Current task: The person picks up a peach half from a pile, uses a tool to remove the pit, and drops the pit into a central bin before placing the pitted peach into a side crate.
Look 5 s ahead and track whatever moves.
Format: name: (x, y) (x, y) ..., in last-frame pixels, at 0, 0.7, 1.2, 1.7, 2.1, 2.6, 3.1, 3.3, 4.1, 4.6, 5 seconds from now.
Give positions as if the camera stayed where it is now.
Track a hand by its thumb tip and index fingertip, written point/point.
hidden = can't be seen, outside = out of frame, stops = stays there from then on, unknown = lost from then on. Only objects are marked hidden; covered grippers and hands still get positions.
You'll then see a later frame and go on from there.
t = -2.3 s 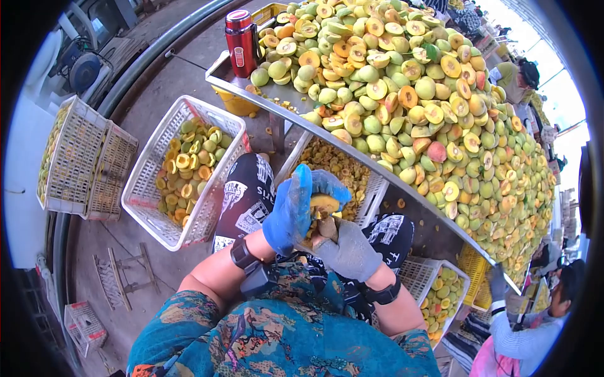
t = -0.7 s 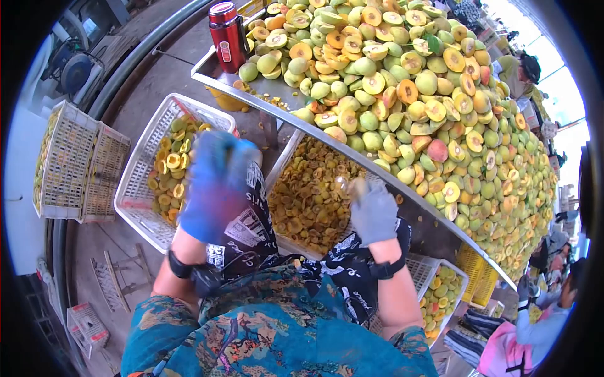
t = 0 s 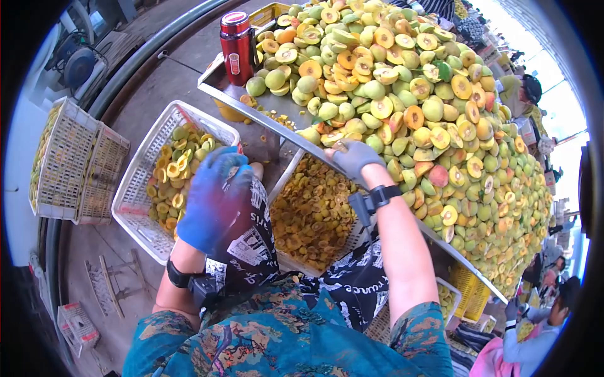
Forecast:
metal pitting tool with wooden handle: (340, 148) (360, 202) (329, 263) (320, 265) (320, 264) (313, 278) (313, 279) (316, 257) (344, 225) (361, 205) (352, 200)
peach half: (338, 149) (303, 228) (310, 249) (311, 289) (300, 283) (289, 298) (300, 312) (318, 274) (320, 235) (236, 194) hidden
left hand: (247, 177)/(243, 161) (331, 226)/(336, 197) (291, 205)/(326, 203) (300, 243)/(322, 225) (305, 238)/(323, 230) (321, 254)/(331, 255) (319, 257)/(336, 262) (319, 219)/(339, 230) (309, 201)/(324, 199) (242, 186)/(237, 167) (215, 188)/(198, 159)
right hand: (329, 154)/(339, 147) (345, 213)/(343, 202) (313, 275)/(331, 260) (305, 273)/(327, 263) (301, 275)/(312, 260) (298, 291)/(303, 287) (296, 293)/(296, 290) (300, 275)/(302, 278) (341, 236)/(349, 232) (348, 209)/(361, 206) (349, 146)/(360, 127)

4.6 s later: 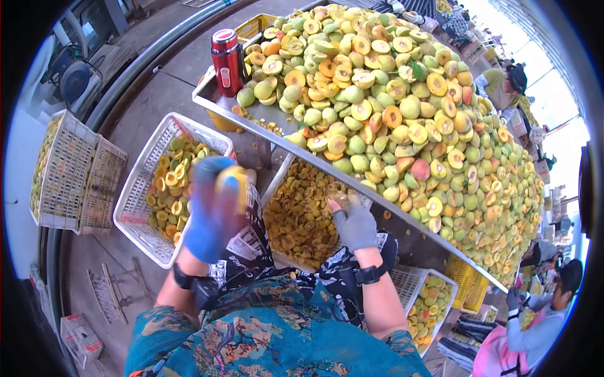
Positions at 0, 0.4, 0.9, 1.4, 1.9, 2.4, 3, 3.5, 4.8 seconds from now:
metal pitting tool with wooden handle: (345, 200) (336, 195) (319, 186) (301, 217) (302, 230) (315, 240) (328, 236) (345, 201) (335, 185)
peach half: hidden hidden (305, 195) (287, 200) (295, 212) (317, 223) (332, 210) (303, 187) (225, 188)
left hand: (236, 181)/(232, 168) (213, 188)/(198, 164) (300, 184)/(312, 176) (283, 188)/(297, 174) (283, 180)/(313, 188) (322, 191)/(332, 211) (326, 175)/(347, 194) (294, 172)/(306, 164) (223, 178)/(221, 169)
right hand: (333, 204)/(345, 201) (333, 148)/(342, 129) (303, 201)/(317, 178) (288, 230)/(303, 216) (289, 242)/(302, 228) (307, 250)/(315, 236) (318, 252)/(317, 247) (330, 214)/(331, 209) (330, 195)/(337, 187)

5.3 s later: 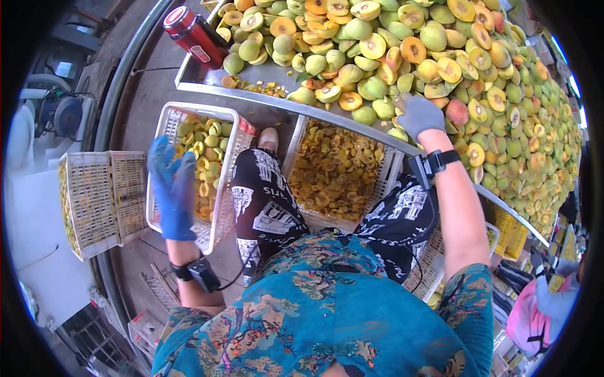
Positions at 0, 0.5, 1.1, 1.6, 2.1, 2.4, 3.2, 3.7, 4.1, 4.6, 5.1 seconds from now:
metal pitting tool with wooden handle: (401, 106) (433, 122) (401, 122) (335, 192) (327, 202) (327, 205) (323, 220) (326, 225) (340, 209) (348, 191) (359, 181)
peach half: hidden hidden (375, 124) (315, 174) (316, 189) (317, 192) (319, 206) (332, 211) (308, 163) (317, 201) hidden
peach pit: hidden hidden hidden hidden hidden hidden hidden hidden (344, 210) (339, 188) hidden
left hand: (188, 158)/(167, 140) (315, 153)/(326, 145) (307, 157)/(319, 139) (292, 170)/(311, 137) (289, 193)/(313, 160) (292, 187)/(317, 164) (296, 189)/(329, 182) (320, 187)/(350, 194) (303, 154)/(315, 136) (295, 180)/(314, 179) (203, 164)/(194, 164)
right hand: (399, 117)/(405, 104) (421, 123)/(431, 116) (379, 134)/(384, 128) (321, 211)/(333, 190) (321, 218)/(327, 196) (321, 221)/(327, 203) (315, 239)/(315, 234) (318, 248)/(321, 247) (338, 230)/(332, 214) (341, 204)/(352, 189) (344, 188)/(361, 188)

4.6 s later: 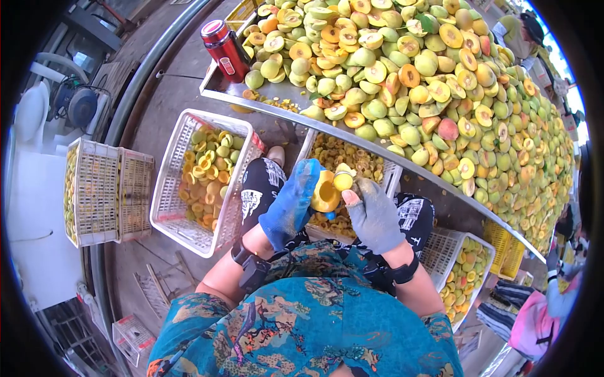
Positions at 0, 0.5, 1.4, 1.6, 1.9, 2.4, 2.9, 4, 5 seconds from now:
metal pitting tool with wooden handle: (351, 185) (360, 186) (383, 121) (386, 136) (350, 184) (328, 201) (330, 204) (330, 206) (327, 211)
peach half: hidden hidden hidden (361, 140) (306, 172) (313, 185) (322, 185) (321, 197) (326, 197)
left hand: (308, 170)/(323, 174) (226, 155)/(216, 155) (329, 180)/(337, 180) (307, 156)/(328, 155) (289, 151)/(322, 154) (319, 179)/(317, 159) (322, 181)/(324, 165) (313, 178)/(326, 182) (339, 182)/(340, 189)
right hand: (345, 194)/(354, 184) (347, 191)/(362, 195) (381, 133)/(388, 117) (371, 155)/(372, 133) (331, 196)/(349, 181) (320, 213)/(335, 194) (323, 215)/(337, 198) (324, 222)/(332, 205) (321, 230)/(326, 230)

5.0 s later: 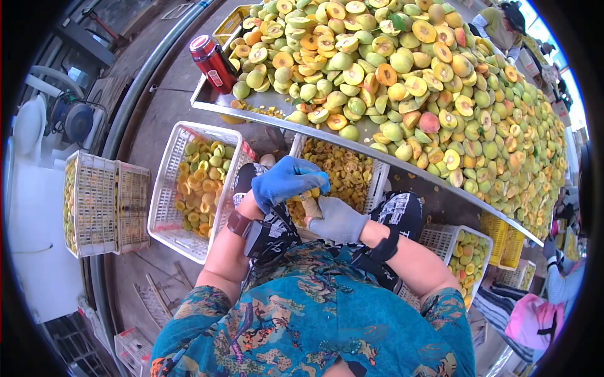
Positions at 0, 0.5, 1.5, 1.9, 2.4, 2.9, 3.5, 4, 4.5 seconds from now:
metal pitting tool with wooden handle: (311, 206) (317, 195) (327, 177) (336, 159) (363, 124) (357, 119) (334, 184) (318, 190) (318, 203)
peach half: (308, 192) (309, 166) (309, 186) (300, 193) hidden hidden hidden hidden hidden
peach half: (349, 134) (349, 134) (349, 134) (349, 134) (349, 134) (353, 125) (312, 164) (307, 172) (309, 184)
left hand: (318, 177)/(322, 184) (291, 142)/(316, 148) (302, 164)/(310, 168) (303, 198)/(304, 177) (186, 163)/(184, 163) (257, 153)/(278, 157) (292, 151)/(313, 146) (293, 159)/(315, 155) (290, 148)/(323, 173)
right hand: (306, 224)/(311, 225) (311, 205)/(317, 191) (321, 183)/(337, 178) (331, 163)/(344, 160) (355, 133)/(368, 124) (350, 133)/(360, 119) (324, 194)/(337, 190) (307, 205)/(324, 190) (310, 216)/(320, 207)

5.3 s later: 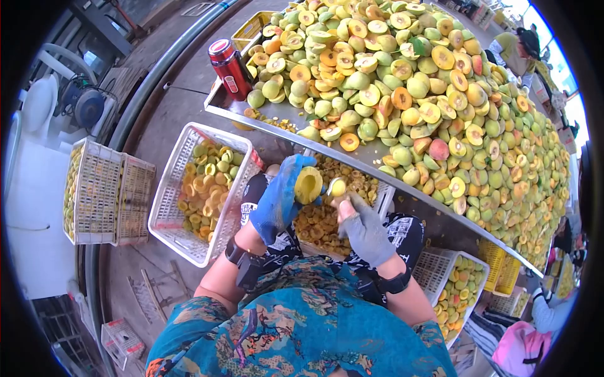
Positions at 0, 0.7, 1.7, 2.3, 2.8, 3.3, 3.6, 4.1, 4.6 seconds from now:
metal pitting tool with wooden handle: (340, 197) (341, 198) (345, 190) (335, 202) (329, 221) (355, 195) (349, 195) (340, 192) (345, 200)
peach half: (309, 134) (309, 134) (314, 149) (331, 186) (322, 203) (322, 183) (328, 194) (326, 195) hidden
left hand: (315, 192)/(315, 166) (233, 152)/(221, 146) (296, 134)/(322, 125) (317, 166)/(342, 168) (328, 168)/(343, 210) (318, 171)/(331, 167) (322, 182)/(328, 173) (322, 180)/(323, 176) (261, 125)/(254, 123)
right hand: (339, 208)/(334, 207) (342, 207)/(350, 196) (337, 202)/(342, 194) (320, 212)/(336, 204) (322, 235)/(328, 247) (349, 209)/(350, 206) (344, 203)/(353, 201) (338, 200)/(346, 200) (342, 205)/(344, 204)

